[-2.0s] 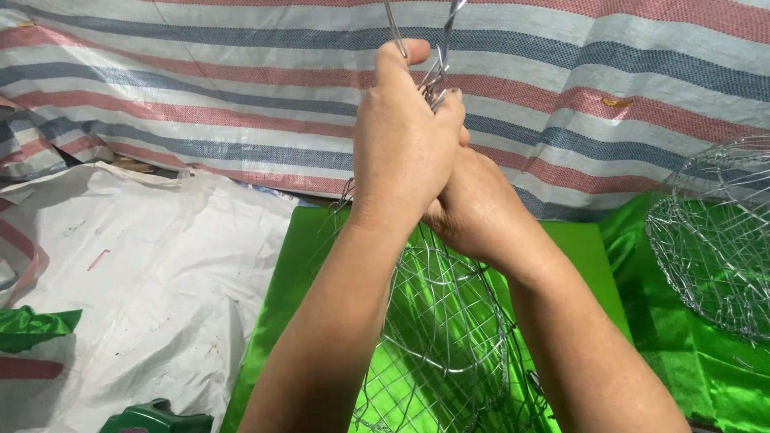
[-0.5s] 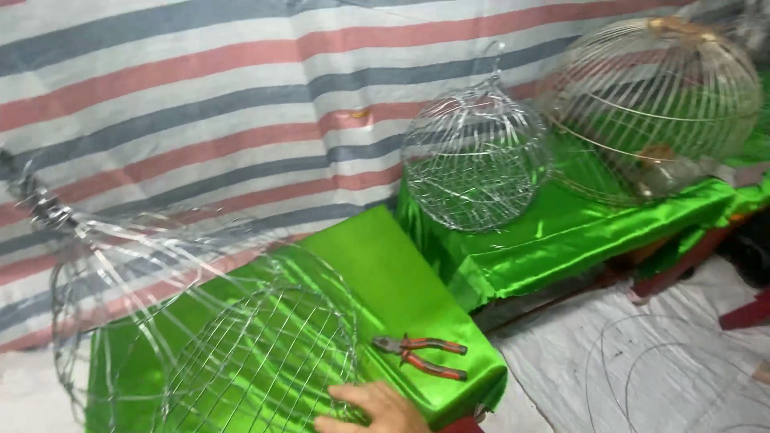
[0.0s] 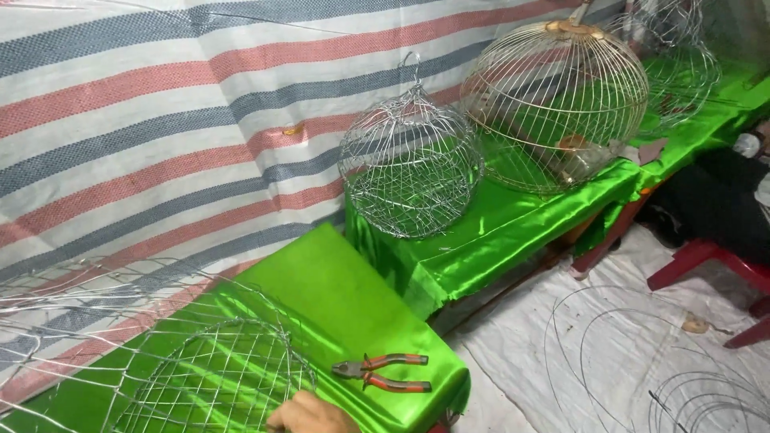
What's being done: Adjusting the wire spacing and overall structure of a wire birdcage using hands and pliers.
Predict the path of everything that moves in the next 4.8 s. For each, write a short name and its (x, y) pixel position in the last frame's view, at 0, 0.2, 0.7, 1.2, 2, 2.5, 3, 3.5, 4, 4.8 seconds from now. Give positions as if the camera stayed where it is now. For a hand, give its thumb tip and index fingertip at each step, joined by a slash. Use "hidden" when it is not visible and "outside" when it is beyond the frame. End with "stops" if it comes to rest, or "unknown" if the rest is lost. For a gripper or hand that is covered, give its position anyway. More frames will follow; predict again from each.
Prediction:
teardrop wire birdcage with long hook: (156, 355) (144, 355) (141, 385) (140, 386) (128, 385) (125, 385) (123, 390) outside (62, 432) (68, 429)
right hand: outside outside/(282, 411) (318, 412)/(309, 374) (284, 382)/(300, 314) (305, 354)/(291, 310) (312, 351)/(298, 311) (297, 392)/(291, 331) outside/(273, 413) outside/(247, 410) outside/(252, 400)

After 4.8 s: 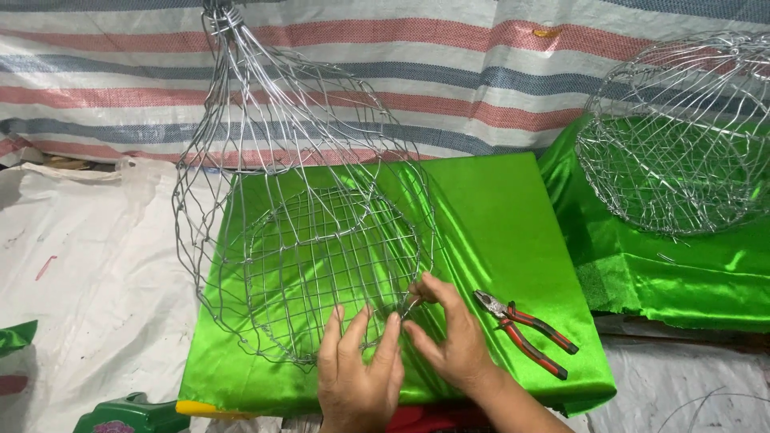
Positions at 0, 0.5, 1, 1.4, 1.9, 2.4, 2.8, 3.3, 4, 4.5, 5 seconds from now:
left hand: (395, 340)/(390, 314) (394, 333)/(384, 320) (390, 331)/(378, 319) (392, 328)/(380, 318) (389, 328)/(384, 322) (388, 329)/(383, 321) (384, 328)/(382, 322) (387, 329)/(382, 324) (385, 331)/(382, 326) (379, 347)/(372, 333) (264, 357)/(213, 332)
right hand: (406, 325)/(428, 275) (410, 306)/(422, 265) (413, 307)/(427, 265) (421, 292)/(423, 259) (413, 292)/(426, 263) (413, 291)/(431, 241) (427, 267)/(432, 216) (434, 270)/(421, 225) (427, 268)/(421, 227) (434, 270)/(435, 213) (433, 262)/(431, 200)

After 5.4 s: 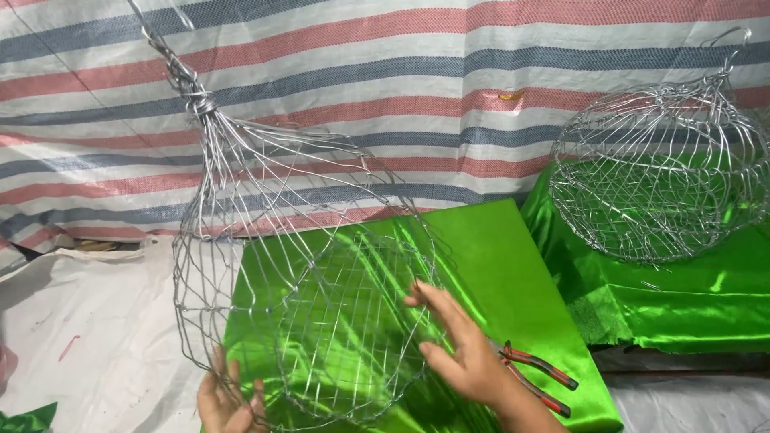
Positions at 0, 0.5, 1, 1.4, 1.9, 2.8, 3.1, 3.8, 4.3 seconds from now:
teardrop wire birdcage with long hook: (307, 271) (334, 262) (339, 291) (347, 293) (348, 290) (318, 258) (325, 267) stops
left hand: (215, 371)/(217, 353) (243, 332)/(224, 297) (240, 321)/(232, 284) (228, 375)/(221, 368) (276, 395)/(245, 385) (237, 273)/(247, 255) (249, 284)/(247, 265) (249, 371)/(238, 350) outside
right hand: (425, 343)/(419, 283) (405, 423)/(420, 342) outside/(387, 393) outside/(416, 410) (449, 265)/(436, 240) (431, 322)/(438, 281) (433, 312)/(431, 285) (419, 343)/(440, 289) (409, 371)/(434, 301)

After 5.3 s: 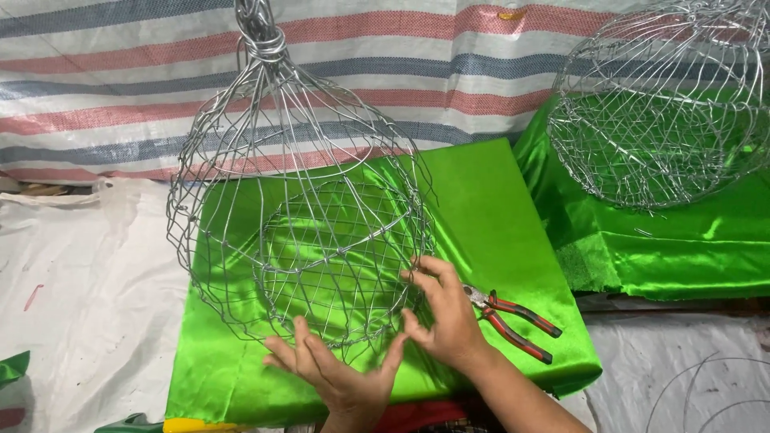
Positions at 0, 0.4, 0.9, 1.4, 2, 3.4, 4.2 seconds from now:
teardrop wire birdcage with long hook: (301, 216) (303, 213) (312, 211) (312, 210) (315, 210) (313, 219) (314, 218)
left hand: (405, 333)/(307, 337) (382, 317)/(313, 327) (368, 318)/(311, 321) (367, 332)/(291, 334) (326, 319)/(237, 303) (309, 323)/(276, 315) (311, 323)/(280, 314)
right hand: (404, 310)/(407, 271) (397, 317)/(408, 273) (396, 318)/(408, 279) (403, 298)/(426, 247) (419, 277)/(431, 237) (456, 216)/(444, 202) (437, 223)/(432, 214)

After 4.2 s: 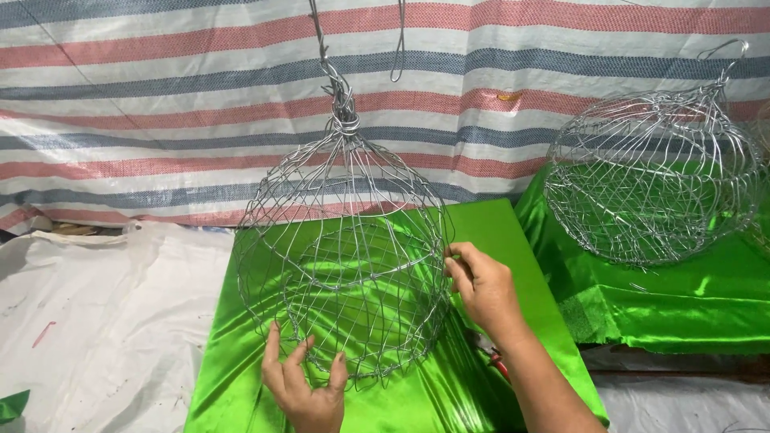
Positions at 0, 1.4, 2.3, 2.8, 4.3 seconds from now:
teardrop wire birdcage with long hook: (344, 259) (348, 257) (348, 253) (345, 253) (357, 250)
left hand: (337, 353)/(309, 344) (341, 352)/(313, 341) (338, 351)/(317, 345) (338, 351)/(318, 348) (303, 282)/(285, 223)
right hand: (451, 268)/(446, 259) (404, 277)/(437, 198) (417, 265)/(425, 196) (384, 279)/(408, 197) (414, 274)/(411, 223)

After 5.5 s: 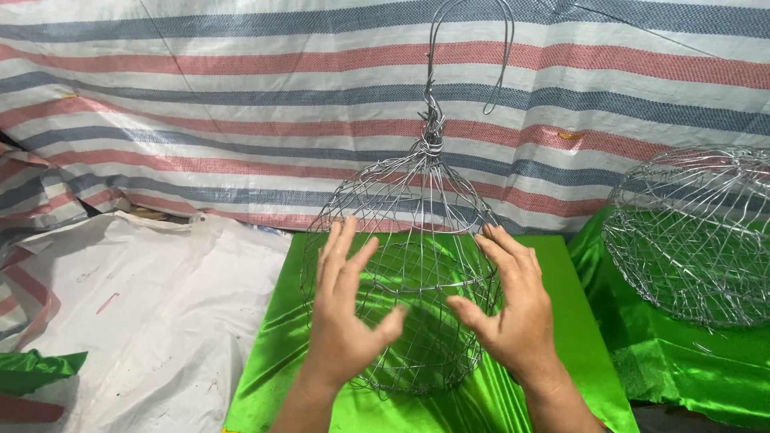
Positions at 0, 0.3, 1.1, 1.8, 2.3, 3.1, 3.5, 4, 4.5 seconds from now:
teardrop wire birdcage with long hook: (407, 267) (402, 267) (412, 262) (425, 249) (426, 251) (412, 228) (450, 232) (463, 244) (463, 244)
left hand: (404, 306)/(376, 235) (419, 305)/(403, 257) (397, 290)/(367, 232) (333, 373)/(329, 357) (361, 378)/(368, 373) (337, 291)/(344, 284) (414, 354)/(423, 351) (434, 384)/(440, 370) (364, 357)/(350, 333)
right hand: (452, 298)/(479, 239) (437, 291)/(477, 240) (478, 384)/(495, 342) outside outside outside outside stops

